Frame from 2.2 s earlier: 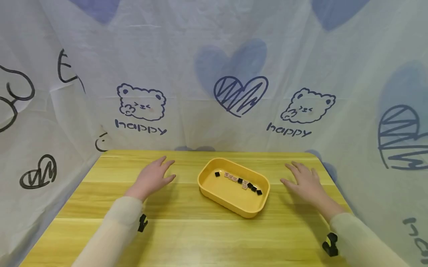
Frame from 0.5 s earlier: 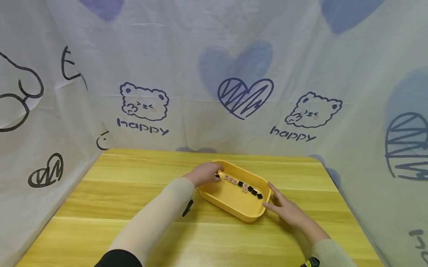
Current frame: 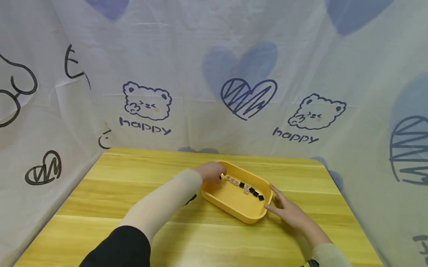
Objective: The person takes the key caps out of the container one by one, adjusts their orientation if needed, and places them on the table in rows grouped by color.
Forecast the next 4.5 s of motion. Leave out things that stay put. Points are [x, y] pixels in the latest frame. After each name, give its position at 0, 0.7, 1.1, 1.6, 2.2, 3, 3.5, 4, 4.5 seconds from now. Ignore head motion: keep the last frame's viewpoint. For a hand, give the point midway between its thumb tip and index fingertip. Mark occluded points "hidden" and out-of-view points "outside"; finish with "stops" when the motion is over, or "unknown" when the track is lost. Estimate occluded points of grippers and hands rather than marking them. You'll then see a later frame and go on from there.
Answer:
black keycap: [220, 177] hidden hidden [220, 182] [214, 185] [197, 202] [200, 207] stops
left hand: [221, 177] [217, 179] [215, 181] [221, 181] [214, 183] [198, 199] [200, 205] [200, 205] [205, 198]

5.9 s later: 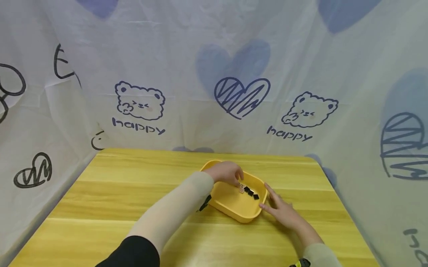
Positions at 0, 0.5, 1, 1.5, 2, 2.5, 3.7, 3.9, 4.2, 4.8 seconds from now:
black keycap: hidden [237, 184] [237, 187] [235, 191] [234, 193] [227, 192] [198, 193] [192, 195] [188, 199] [186, 206]
left hand: [238, 181] [238, 184] [236, 187] [232, 190] [232, 191] [227, 191] [199, 191] [193, 192] [188, 196] [186, 203]

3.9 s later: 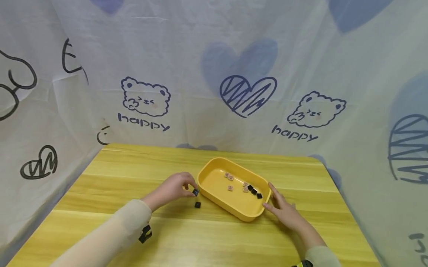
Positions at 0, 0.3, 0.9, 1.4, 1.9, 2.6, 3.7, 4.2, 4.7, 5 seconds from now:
black keycap: [195, 192] [191, 196] [189, 203] stops
left hand: [197, 190] [192, 193] [189, 200] [189, 200] [190, 200] [190, 200] [205, 192] [224, 190] [241, 187] [249, 185]

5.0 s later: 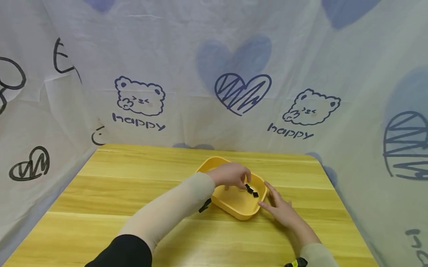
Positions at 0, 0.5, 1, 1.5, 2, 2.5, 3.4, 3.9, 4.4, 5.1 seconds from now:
black keycap: [250, 191] [251, 191] [251, 191] [249, 194] [249, 196] [251, 191] [226, 190] [203, 187] [185, 190] [177, 198]
left hand: [245, 184] [252, 186] [251, 190] [246, 193] [245, 195] [249, 190] [226, 189] [204, 186] [187, 188] [178, 197]

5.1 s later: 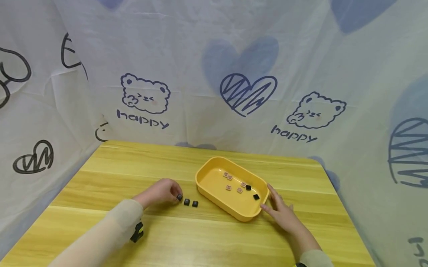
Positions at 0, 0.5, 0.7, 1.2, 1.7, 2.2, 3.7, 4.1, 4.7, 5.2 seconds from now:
left hand: [180, 196] [179, 198] [179, 198] [180, 198] [191, 189] [212, 183] [253, 194] [256, 194] [254, 197] [252, 200]

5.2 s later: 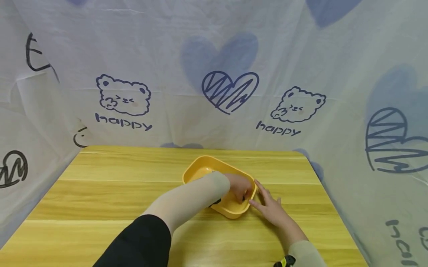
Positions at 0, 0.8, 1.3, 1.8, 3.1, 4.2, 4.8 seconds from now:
black keycap: [244, 197] [238, 192] [225, 193] [210, 195] [165, 196] [157, 202] [156, 203]
left hand: [240, 197] [236, 192] [224, 193] [210, 194] [164, 193] [158, 199] [168, 189]

